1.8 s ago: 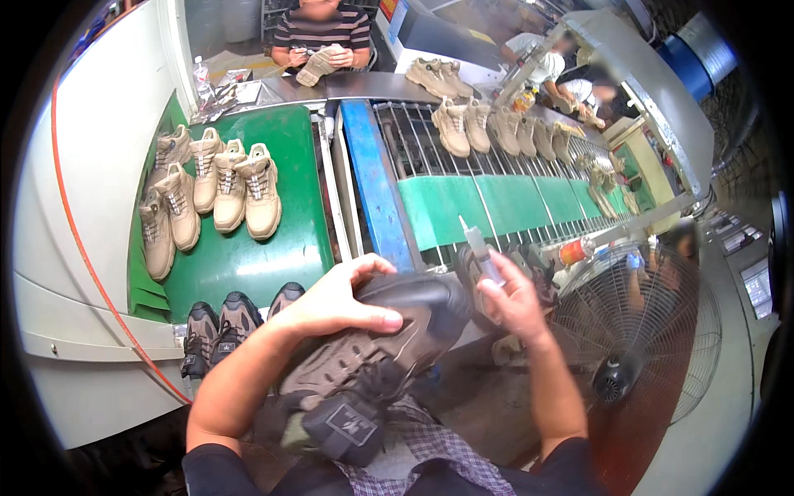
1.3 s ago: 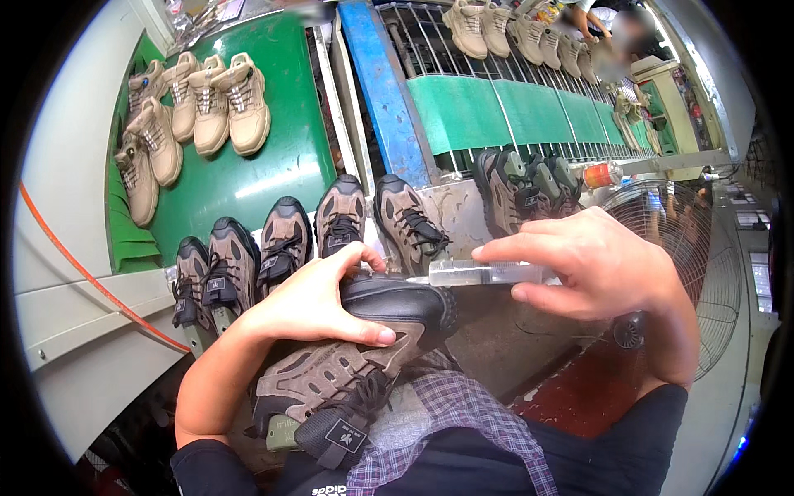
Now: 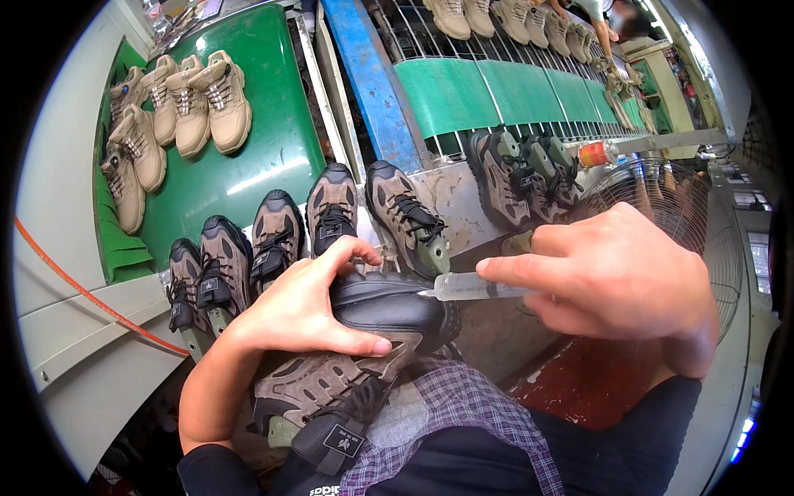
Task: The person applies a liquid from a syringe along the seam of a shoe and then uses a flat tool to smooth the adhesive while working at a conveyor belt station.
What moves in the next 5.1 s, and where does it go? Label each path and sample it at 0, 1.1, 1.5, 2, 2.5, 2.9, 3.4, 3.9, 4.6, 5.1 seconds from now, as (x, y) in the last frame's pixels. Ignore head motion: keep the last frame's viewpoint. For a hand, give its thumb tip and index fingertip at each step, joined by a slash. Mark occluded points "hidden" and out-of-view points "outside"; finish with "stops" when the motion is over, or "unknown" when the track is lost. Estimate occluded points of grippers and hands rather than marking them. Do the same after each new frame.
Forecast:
brown and black hiking shoe: (350, 360) (353, 351) (352, 349) (354, 347) (356, 344) (360, 342) (362, 325) (464, 188) (483, 195) (476, 189)
clear plastic syringe: (481, 286) (481, 281) (470, 282) (478, 279) (484, 275) (468, 277) (548, 205) (556, 248) (556, 318) (547, 296)
left hand: (385, 349)/(373, 263) (381, 342)/(370, 258) (383, 342)/(370, 254) (383, 341)/(370, 252) (384, 336)/(370, 249) (386, 336)/(374, 247) (354, 316)/(335, 225) (361, 130)/(366, 125) (443, 153)/(426, 155) (417, 152)/(409, 152)
right hand: (549, 295)/(498, 268) (544, 296)/(497, 263) (538, 299)/(489, 266) (546, 294)/(497, 259) (548, 287)/(503, 256) (535, 296)/(488, 258) (584, 251)/(568, 169) (552, 277)/(547, 257) (550, 336)/(550, 321) (541, 318)/(541, 304)

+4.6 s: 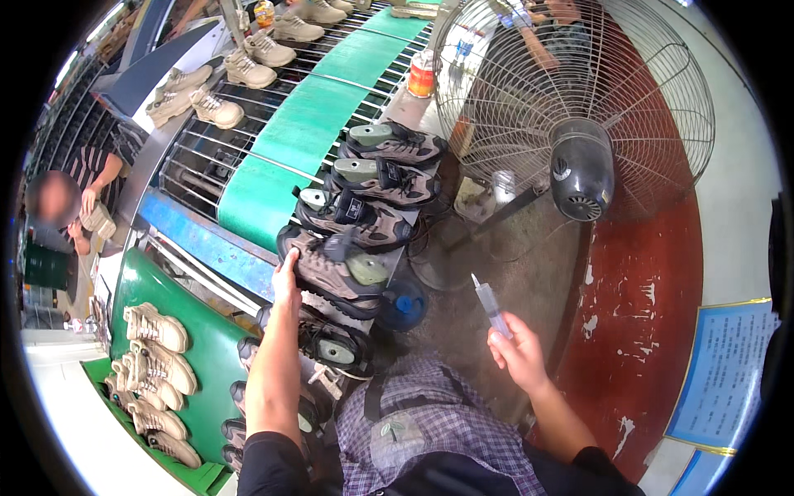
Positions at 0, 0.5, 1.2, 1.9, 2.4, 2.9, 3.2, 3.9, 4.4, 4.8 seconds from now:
clear plastic syringe: (491, 308) (459, 301) (490, 297) (494, 240) (486, 236) (457, 256) (450, 252) (454, 238) (471, 219) (481, 232)
left hand: (295, 249)/(295, 255) (280, 270)/(280, 272) (341, 303)/(329, 277) (356, 221)/(354, 205) (425, 205)/(423, 198) (415, 243)/(418, 234) (401, 243)/(403, 235) (402, 346)/(402, 337) (362, 232)/(362, 216) (342, 219)/(340, 210)
right hand: (493, 335)/(490, 312) (466, 329)/(462, 311) (493, 323)/(492, 301) (506, 258)/(500, 236) (497, 258)/(487, 242) (467, 277)/(461, 251) (466, 266)/(454, 242) (468, 250)/(459, 236) (480, 235)/(474, 219) (489, 250)/(484, 234)

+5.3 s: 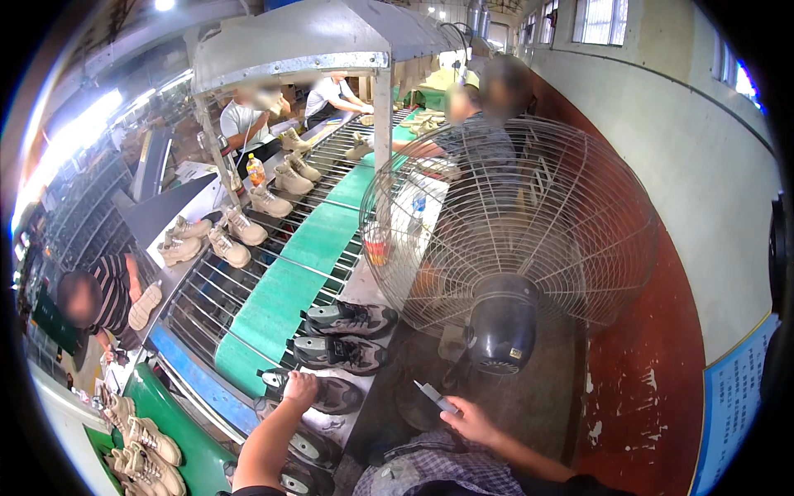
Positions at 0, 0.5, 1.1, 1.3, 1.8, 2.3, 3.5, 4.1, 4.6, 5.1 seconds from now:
clear plastic syringe: (438, 398) (418, 360) (281, 312) (290, 324) (281, 350) (268, 397) (280, 420) (282, 419) (280, 416) (322, 416)
brown and black hiking shoe: (318, 392) (322, 367) (326, 433) (333, 432) (305, 458) (293, 473) (315, 470) stops
left hand: (310, 386)/(307, 375) (312, 389)/(294, 359) (316, 442)/(304, 430) (291, 434)/(296, 437) (261, 423)/(285, 408) (265, 463)/(274, 443) (297, 470)/(304, 455) (289, 457)/(292, 440) (301, 451)/(296, 438) (294, 452)/(290, 442)
right hand: (441, 415)/(442, 402) (420, 382)/(419, 365) (298, 338)/(290, 324) (302, 343)/(288, 340) (290, 373)/(283, 359) (280, 416)/(273, 397) (304, 440)/(290, 414) (299, 435)/(287, 408) (300, 431)/(285, 404) (340, 424)/(314, 404)

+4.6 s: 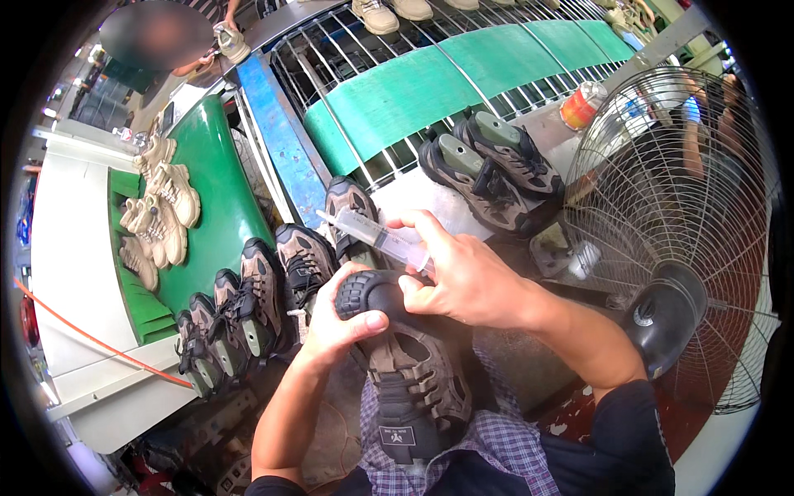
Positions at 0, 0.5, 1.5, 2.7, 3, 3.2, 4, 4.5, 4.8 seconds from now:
clear plastic syringe: (382, 241) (458, 287) (461, 301) (499, 255) (496, 259) (498, 264) (473, 226) (459, 174) (430, 195)
brown and black hiking shoe: (409, 366) (403, 362) (409, 358) (418, 330) (420, 332) (414, 333) (432, 330) (428, 329) (412, 330)
left hand: (385, 319)/(378, 276) (371, 309)/(365, 277) (381, 306)/(372, 272) (379, 244)/(381, 231) (389, 249)/(388, 240) (391, 250)/(396, 249) (412, 252)/(411, 253) (411, 253)/(406, 254) (382, 262)/(386, 257)
right hand: (403, 285)/(400, 225) (475, 316)/(460, 262) (495, 324)/(479, 282) (495, 284)/(492, 253) (490, 289)/(490, 257) (476, 294)/(488, 258) (441, 261)/(476, 221) (428, 221)/(464, 183) (419, 225)/(439, 188)

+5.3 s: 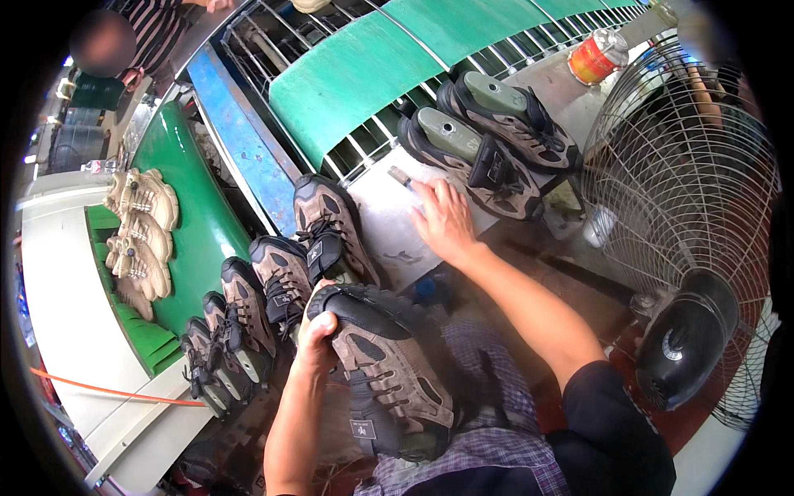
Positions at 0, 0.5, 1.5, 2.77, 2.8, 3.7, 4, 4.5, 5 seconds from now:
brown and black hiking shoe: (391, 372) (389, 378) (438, 388) (399, 392) (399, 392) (411, 391) (416, 389) (422, 388) (406, 385)
left hand: (329, 315)/(341, 290) (320, 327)/(331, 299) (383, 329)/(384, 302) (318, 353)/(352, 307) (314, 353)/(350, 306) (362, 351)/(373, 304) (374, 341)/(385, 299) (374, 337)/(387, 288) (363, 339)/(377, 299)
right hand: (413, 212)/(419, 185) (453, 277)/(453, 266) (473, 403)/(479, 308) (472, 369)/(465, 352) (473, 372)/(467, 355) (430, 357)/(434, 287) (394, 306)/(395, 249) (355, 258)/(344, 202) (456, 256)/(446, 242)

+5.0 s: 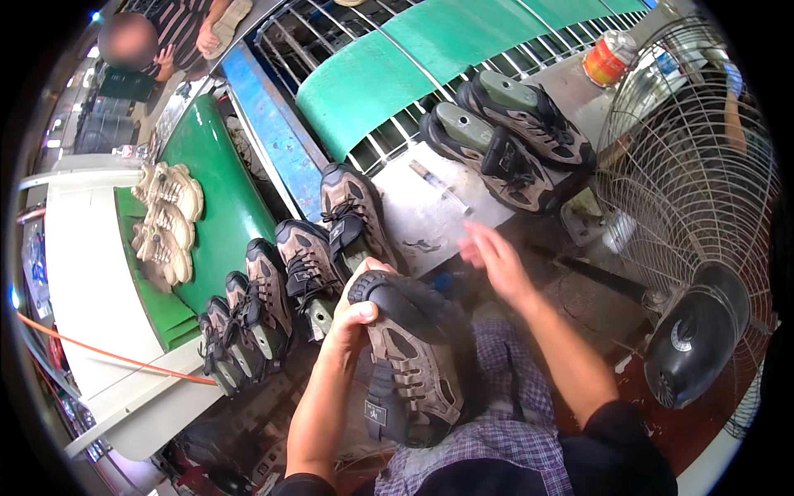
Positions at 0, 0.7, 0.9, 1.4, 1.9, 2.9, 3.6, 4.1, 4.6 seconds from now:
brown and black hiking shoe: (412, 360) (406, 362) (417, 360) (408, 386) (406, 366) (490, 318) (478, 325) (495, 318) (386, 338)
left hand: (373, 308)/(391, 276) (354, 300)/(375, 268) (371, 296)/(389, 267) (381, 313)/(388, 276) (368, 311)/(380, 277) (404, 253)/(423, 239) (401, 271)/(414, 252) (407, 281)/(426, 264) (329, 294)/(376, 279)
right hand: (471, 244)/(462, 231) (552, 361)/(566, 342) (516, 312)/(542, 272) (383, 370)/(394, 271) (495, 365)/(504, 331) (516, 285)/(477, 302) (514, 301)/(479, 309) (508, 307)/(476, 312) (470, 323)/(462, 327)

